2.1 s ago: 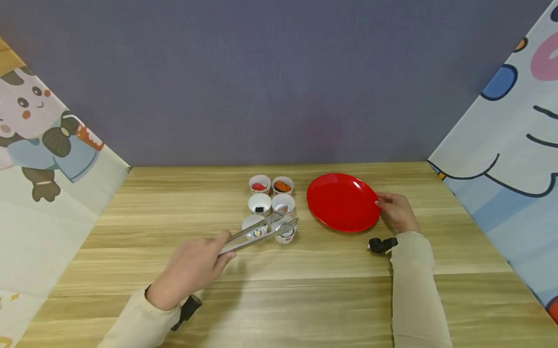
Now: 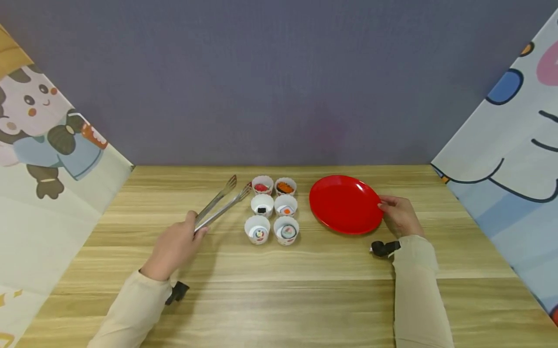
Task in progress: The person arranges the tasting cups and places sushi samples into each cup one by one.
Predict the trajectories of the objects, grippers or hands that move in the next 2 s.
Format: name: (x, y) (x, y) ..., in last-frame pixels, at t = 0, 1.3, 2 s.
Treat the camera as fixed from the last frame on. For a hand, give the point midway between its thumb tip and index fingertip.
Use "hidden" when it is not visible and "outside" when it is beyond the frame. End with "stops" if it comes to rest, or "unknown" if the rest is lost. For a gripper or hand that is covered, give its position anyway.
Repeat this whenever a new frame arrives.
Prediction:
left hand: (202, 226) (204, 230) (207, 239)

